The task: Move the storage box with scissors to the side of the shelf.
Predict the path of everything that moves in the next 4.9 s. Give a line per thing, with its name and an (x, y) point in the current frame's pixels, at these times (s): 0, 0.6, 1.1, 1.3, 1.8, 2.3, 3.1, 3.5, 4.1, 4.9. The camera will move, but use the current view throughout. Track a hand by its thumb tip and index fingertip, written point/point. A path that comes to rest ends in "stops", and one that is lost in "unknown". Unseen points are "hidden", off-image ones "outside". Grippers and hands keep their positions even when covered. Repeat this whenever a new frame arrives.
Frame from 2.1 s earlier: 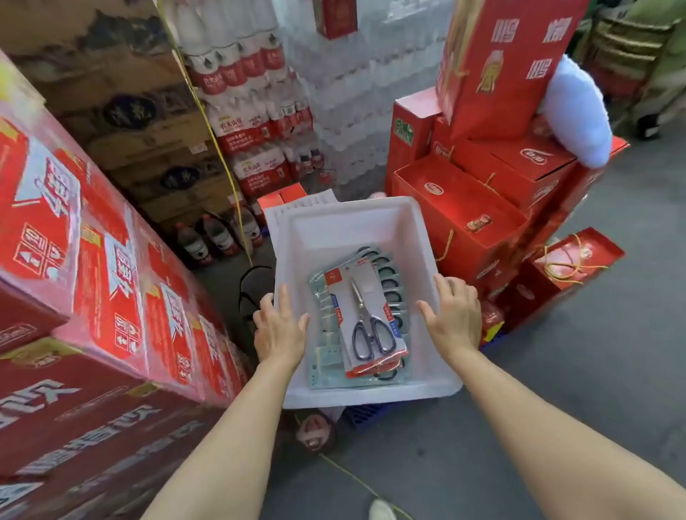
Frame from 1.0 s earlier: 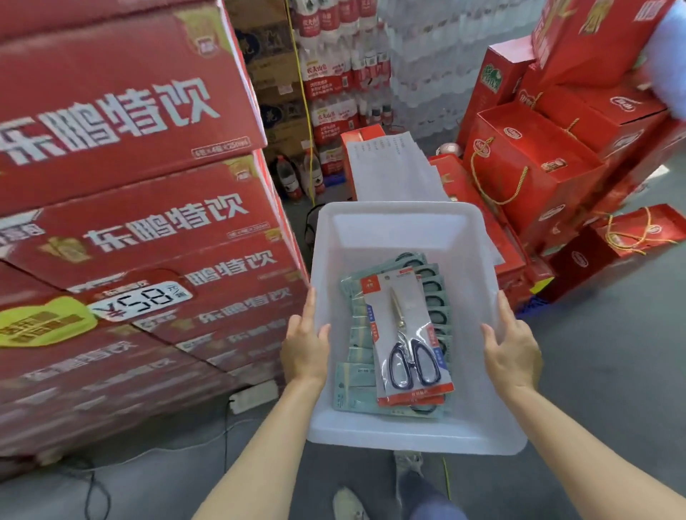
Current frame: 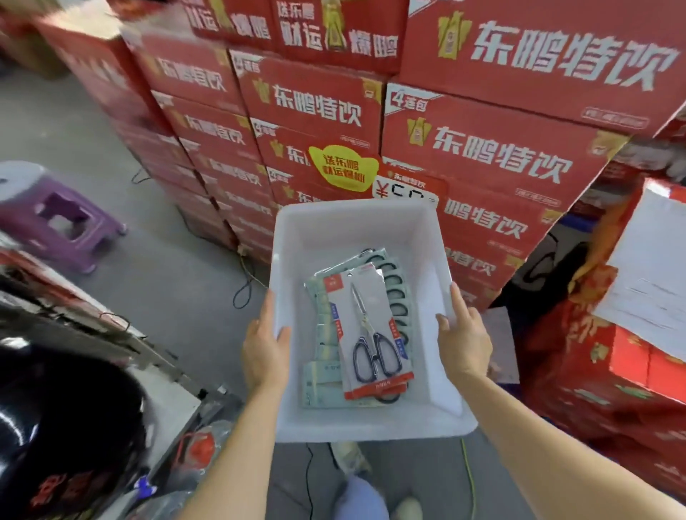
white plastic storage box: (364, 319) (248, 227) (186, 194) (154, 186) (74, 160) (34, 138) outside outside outside outside
large scissors in red-white pack: (367, 330) (259, 240) (199, 204) (166, 195) (88, 169) (46, 144) outside outside outside outside
black scissors in pale green pack: (348, 389) (265, 293) (216, 252) (184, 240) (107, 209) (67, 177) outside outside outside outside
left hand: (284, 326)/(268, 288) (181, 262)/(148, 237) (129, 234)/(88, 215) (96, 226)/(53, 209) (21, 198)/outside outside outside outside outside outside
right hand: (444, 312)/(457, 280) (319, 202)/(321, 173) (248, 164)/(243, 139) (213, 156)/(207, 131) (130, 132)/(123, 111) (81, 111)/(75, 94) outside outside outside (1, 153)/outside

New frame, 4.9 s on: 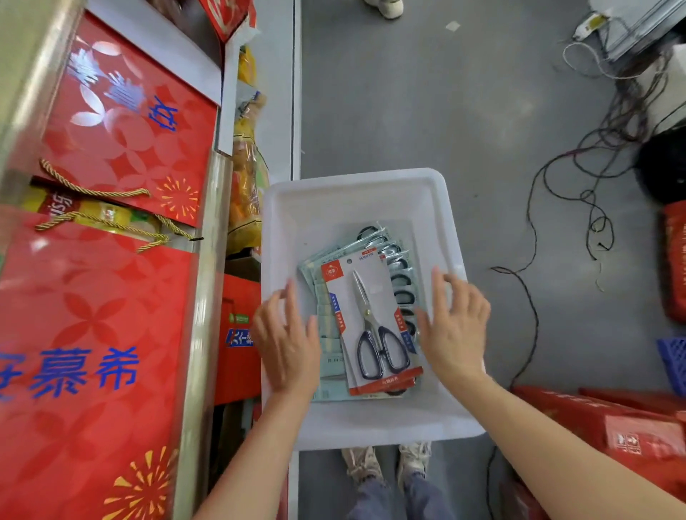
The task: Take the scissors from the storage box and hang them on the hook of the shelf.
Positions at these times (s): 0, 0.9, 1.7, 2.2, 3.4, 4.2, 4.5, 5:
large scissors in red-white pack: (371, 321) (356, 292) hidden hidden hidden hidden hidden hidden
left hand: (311, 318)/(292, 282) (318, 293)/(312, 273) unknown
right hand: (422, 306)/(440, 271) (366, 296)/(389, 254) unknown

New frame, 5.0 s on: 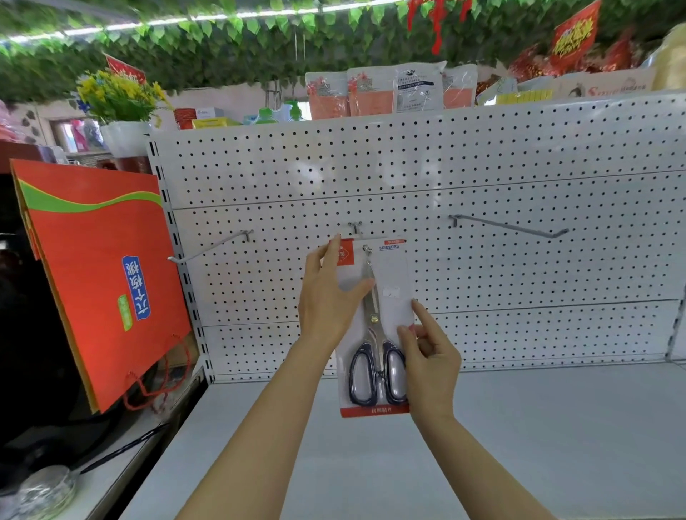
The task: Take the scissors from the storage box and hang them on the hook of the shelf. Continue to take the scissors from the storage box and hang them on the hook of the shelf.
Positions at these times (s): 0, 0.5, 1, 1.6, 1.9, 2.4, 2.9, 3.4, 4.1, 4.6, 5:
large scissors in red-white pack: (373, 326) (370, 303) stops
left hand: (372, 275)/(336, 232) (365, 270)/(337, 227) (387, 320)/(364, 288) outside/(664, 457) outside outside outside outside outside outside outside
right hand: (402, 329)/(411, 300) (395, 312)/(403, 285) (438, 319)/(457, 289) outside outside outside outside outside outside outside outside

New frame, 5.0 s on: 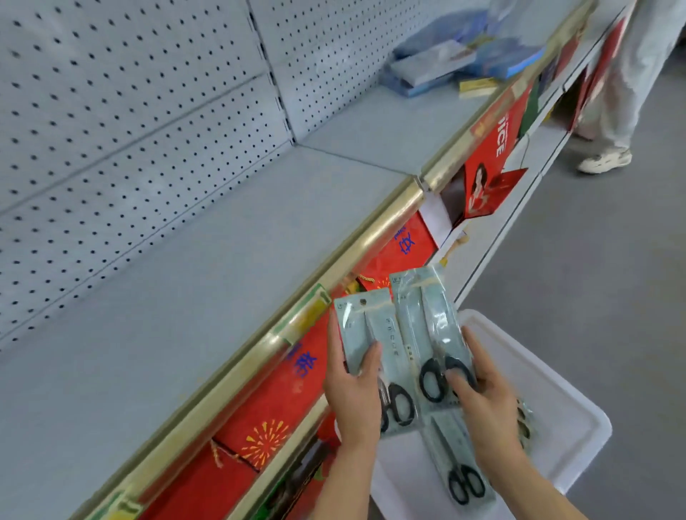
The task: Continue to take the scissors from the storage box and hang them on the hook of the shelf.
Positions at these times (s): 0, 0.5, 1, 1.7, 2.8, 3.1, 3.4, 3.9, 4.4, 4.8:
black scissors in pale green pack: (376, 362) (133, 278) outside outside hidden hidden hidden hidden hidden hidden
black scissors in pale green pack: (433, 339) (266, 228) outside outside outside outside outside stops
left hand: (375, 343)/(332, 310) (123, 240)/outside unknown
right hand: (449, 374)/(461, 327) (282, 287)/(290, 196) outside outside outside outside outside (348, 216)/(353, 162) (518, 384)/(512, 358) (513, 423)/(502, 398)

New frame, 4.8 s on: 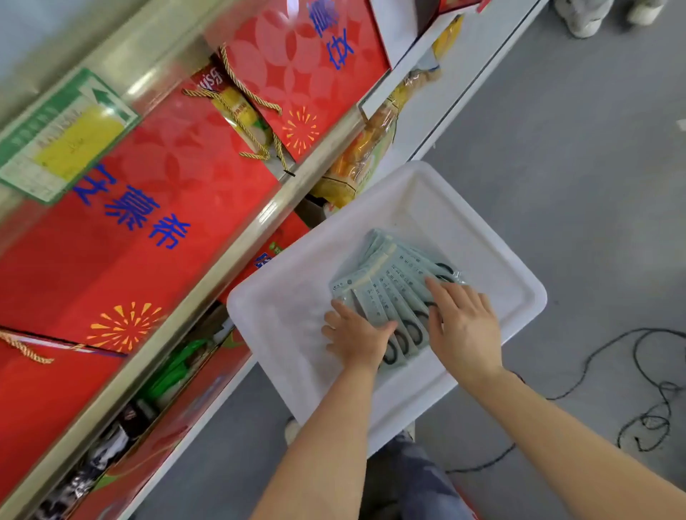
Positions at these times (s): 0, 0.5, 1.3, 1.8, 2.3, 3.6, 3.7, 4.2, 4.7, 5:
black scissors in pale green pack: (367, 324) (337, 321) (340, 311) (187, 193) hidden hidden hidden hidden hidden hidden
black scissors in pale green pack: (384, 316) (384, 316) (372, 301) (286, 159) hidden hidden hidden hidden hidden hidden
left hand: (398, 319)/(333, 303) (362, 323)/(314, 315) (363, 299)/(323, 283) (194, 185)/(65, 105) unknown
right hand: (440, 306)/(434, 279) (384, 340)/(383, 315) (368, 306)/(382, 260) (256, 181)/(296, 30) unknown

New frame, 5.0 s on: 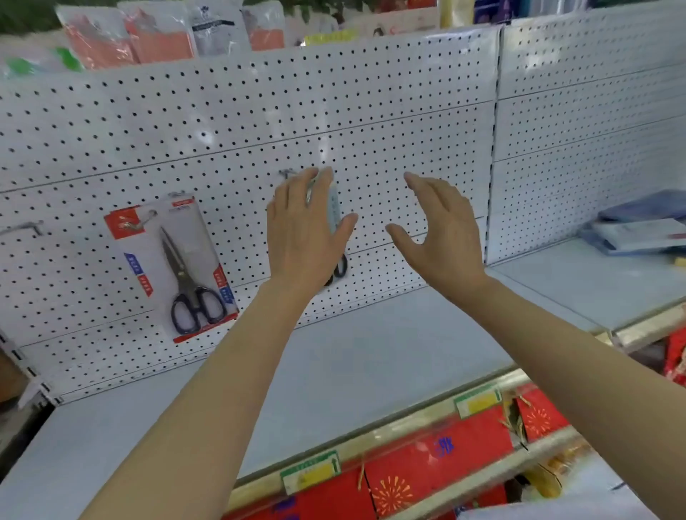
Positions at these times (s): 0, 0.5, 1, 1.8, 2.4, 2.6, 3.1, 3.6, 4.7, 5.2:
black scissors in pale green pack: hidden outside outside outside outside outside (517, 490) (446, 345) (353, 240) hidden
black scissors in pale green pack: hidden outside outside outside outside outside (558, 505) (517, 345) (427, 259) (362, 242)
left hand: (352, 211)/(326, 169) (536, 359)/(520, 316) outside outside outside outside (512, 488)/(471, 431) (429, 324)/(377, 280) (353, 224)/(294, 188) (339, 187)/(314, 152)
right hand: (390, 223)/(410, 177) (581, 370)/(608, 331) outside outside outside outside outside/(572, 480) (483, 366)/(535, 308) (400, 287)/(445, 215) (333, 271)/(375, 203)

